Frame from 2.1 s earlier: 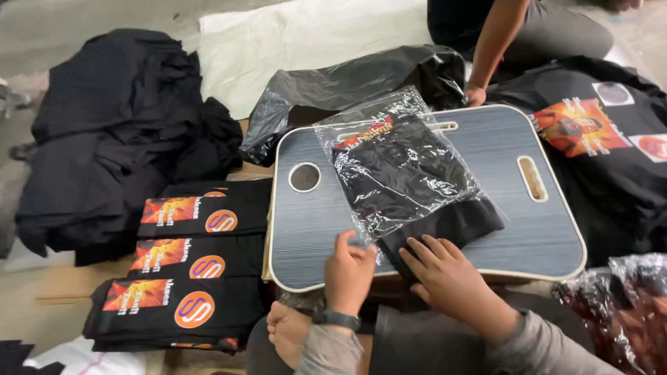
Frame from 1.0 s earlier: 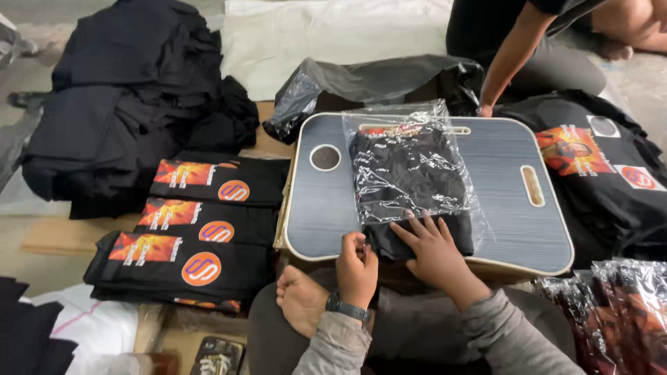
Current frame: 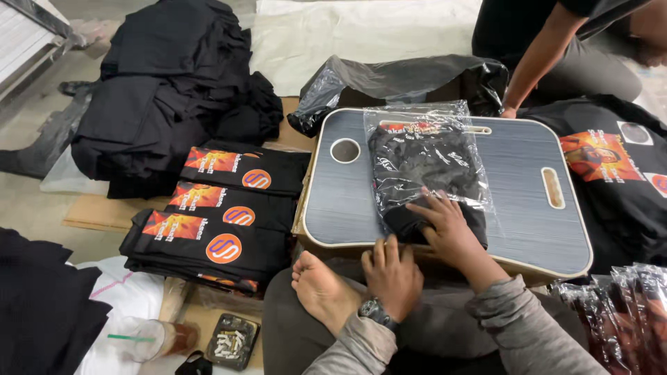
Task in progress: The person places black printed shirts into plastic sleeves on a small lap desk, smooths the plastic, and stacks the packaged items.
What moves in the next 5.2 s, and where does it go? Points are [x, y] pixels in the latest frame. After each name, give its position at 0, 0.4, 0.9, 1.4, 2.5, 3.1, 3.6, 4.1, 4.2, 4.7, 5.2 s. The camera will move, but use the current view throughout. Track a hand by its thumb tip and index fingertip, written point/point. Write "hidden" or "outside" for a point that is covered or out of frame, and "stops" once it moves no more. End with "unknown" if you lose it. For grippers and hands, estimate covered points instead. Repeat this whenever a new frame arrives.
folded black printed shirt: [427, 184] [426, 180] [424, 187] [426, 177] [419, 173] [416, 168] [391, 160] [399, 159] [409, 163] [432, 172] [434, 175]
clear plastic sleeve: [427, 172] [426, 169] [423, 174] [423, 171] [417, 170] [415, 166] [392, 159] [401, 159] [410, 163] [434, 171] [433, 177]
left hand: [416, 274]/[408, 256] [417, 281]/[409, 255] [425, 284]/[423, 274] [433, 292]/[424, 248] [431, 290]/[425, 251] [410, 211]/[409, 185] [406, 202]/[402, 182] [402, 214]/[408, 189] [403, 219]/[414, 195] [406, 246]/[406, 239] [419, 286]/[417, 243]
right hand: [428, 234]/[408, 212] [425, 228]/[410, 207] [420, 237]/[416, 210] [404, 209]/[415, 177] [424, 202]/[427, 165] [409, 205]/[416, 171] [367, 161]/[371, 145] [379, 159]/[376, 141] [403, 178]/[408, 152] [414, 247]/[425, 202] [414, 220]/[433, 188]

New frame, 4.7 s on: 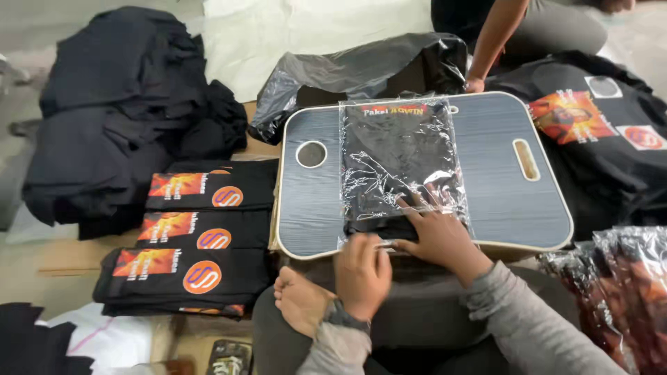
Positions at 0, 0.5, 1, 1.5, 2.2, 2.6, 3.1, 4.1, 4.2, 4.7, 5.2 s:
folded black printed shirt: [401, 170] [404, 173] [400, 174] [397, 174] [390, 175] [394, 176] [388, 174] [386, 169] [385, 169] [391, 174] [398, 178]
clear plastic sleeve: [401, 171] [403, 174] [400, 176] [397, 177] [389, 178] [392, 179] [387, 178] [387, 171] [385, 171] [392, 177] [399, 180]
left hand: [383, 255]/[382, 247] [407, 288]/[398, 245] [409, 289]/[411, 247] [412, 290]/[412, 246] [415, 290]/[413, 246] [415, 290]/[414, 247] [416, 287]/[409, 246] [405, 185]/[403, 186] [397, 195]/[402, 184] [433, 227]/[440, 212] [354, 256]/[338, 233]
right hand: [394, 251]/[399, 202] [390, 223]/[405, 186] [389, 221]/[399, 184] [405, 185]/[438, 164] [407, 178]/[419, 165] [409, 188]/[424, 158] [379, 198]/[383, 155] [389, 206]/[389, 181] [410, 248]/[394, 230] [468, 243]/[476, 243] [475, 240]/[465, 229]

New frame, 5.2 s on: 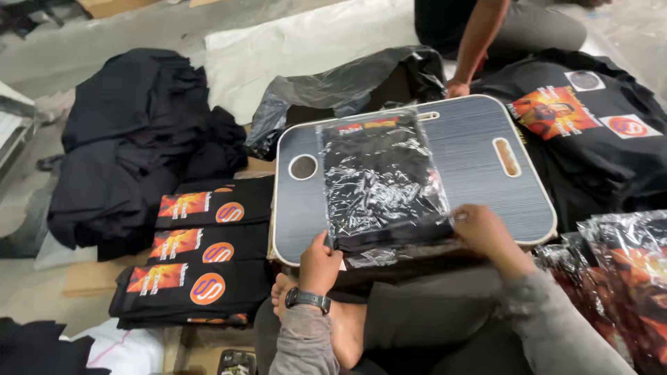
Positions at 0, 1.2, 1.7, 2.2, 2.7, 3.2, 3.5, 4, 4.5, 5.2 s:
folded black printed shirt: [381, 181] [390, 185] [392, 197] [387, 194] [397, 190] [389, 189] [389, 180] [398, 178] stops
clear plastic sleeve: [382, 183] [391, 187] [394, 201] [386, 197] [394, 192] [397, 191] [403, 195] [400, 187] stops
left hand: [344, 258]/[329, 238] [345, 263]/[350, 224] [418, 248]/[417, 256] [446, 211]/[445, 218] [459, 230]/[459, 232] [473, 240]/[500, 221] [405, 209]/[396, 193] [366, 193]/[360, 158] [368, 273]/[365, 261] [357, 252]/[355, 247]
right hand: [459, 236]/[450, 226] [473, 246]/[452, 236] [473, 267]/[473, 236] [390, 178]/[400, 150] [376, 157]/[390, 136] [373, 172]/[381, 141] [385, 185]/[390, 152] [437, 273]/[425, 250] [470, 262]/[463, 252] [472, 241]/[474, 236]

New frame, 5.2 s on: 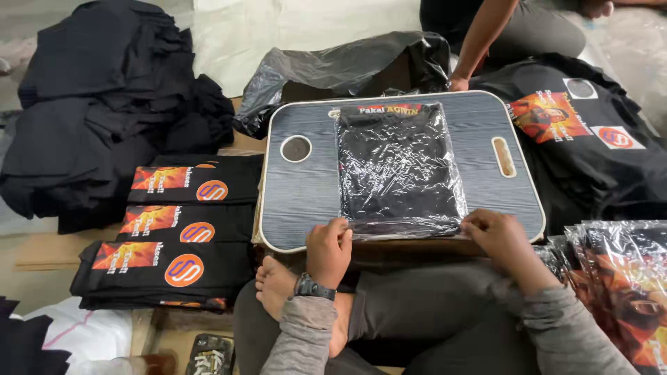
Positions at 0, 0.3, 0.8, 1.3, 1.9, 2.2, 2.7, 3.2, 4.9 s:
folded black printed shirt: [398, 169] [398, 169] [397, 169] [396, 164] [391, 163] [396, 164] [395, 169] [391, 167] outside
clear plastic sleeve: [399, 171] [397, 170] [398, 170] [398, 166] [391, 163] [396, 164] [395, 168] [391, 166] outside
left hand: [350, 238]/[348, 233] [347, 239]/[351, 232] [360, 248]/[355, 222] [359, 260]/[364, 223] [391, 196]/[366, 164] [397, 144]/[376, 120] [389, 152]/[375, 133] [393, 154]/[390, 126] [606, 272]/[594, 220]
right hand: [464, 234]/[466, 229] [460, 234]/[463, 214] [447, 235]/[448, 228] [403, 251]/[404, 226] [429, 193]/[445, 164] [396, 140]/[409, 113] [391, 147]/[403, 127] [413, 176]/[416, 149] outside

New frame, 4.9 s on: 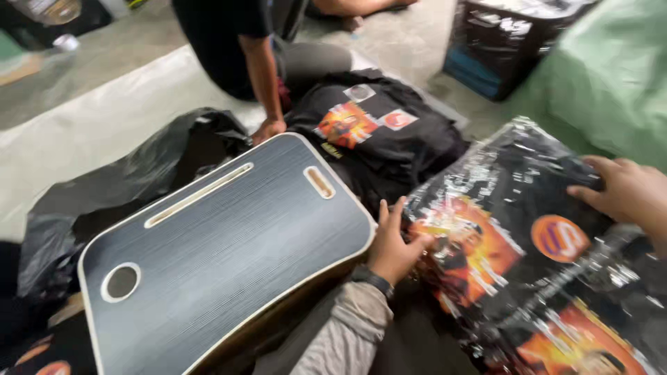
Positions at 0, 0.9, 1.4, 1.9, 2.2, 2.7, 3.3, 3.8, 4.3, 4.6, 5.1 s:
clear plastic sleeve: hidden hidden hidden [216, 145] [256, 270] [236, 271] [255, 260] [263, 253] [258, 258] stops
right hand: [565, 195]/[581, 161] [195, 173]/[195, 170] outside outside [291, 274]/[286, 257] [285, 295]/[274, 266] [267, 301]/[258, 265] [273, 295]/[259, 262] stops

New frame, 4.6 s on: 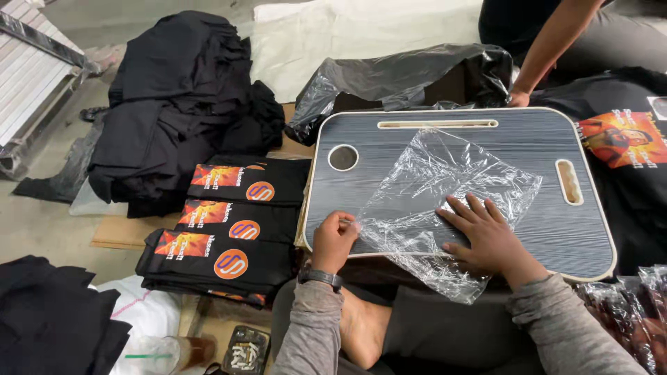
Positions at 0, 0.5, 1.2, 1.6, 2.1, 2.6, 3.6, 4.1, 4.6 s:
clear plastic sleeve: [446, 210] [447, 210] [447, 206] [450, 203] [450, 210] [453, 209] [450, 209] [436, 205] [432, 201]
left hand: [359, 231]/[357, 227] [364, 234]/[356, 234] [367, 228]/[366, 229] [379, 235]/[378, 222] [374, 238]/[373, 230] [372, 238]/[371, 233] [384, 292]/[379, 277] [404, 262]/[406, 266] [405, 303]/[415, 289]
right hand: [441, 253]/[440, 218] [441, 253]/[439, 218] [412, 211]/[420, 178] [411, 211]/[421, 181] [410, 212]/[419, 181] [411, 211]/[419, 181] [405, 211]/[411, 176] [440, 220]/[444, 187] [433, 218]/[435, 182]

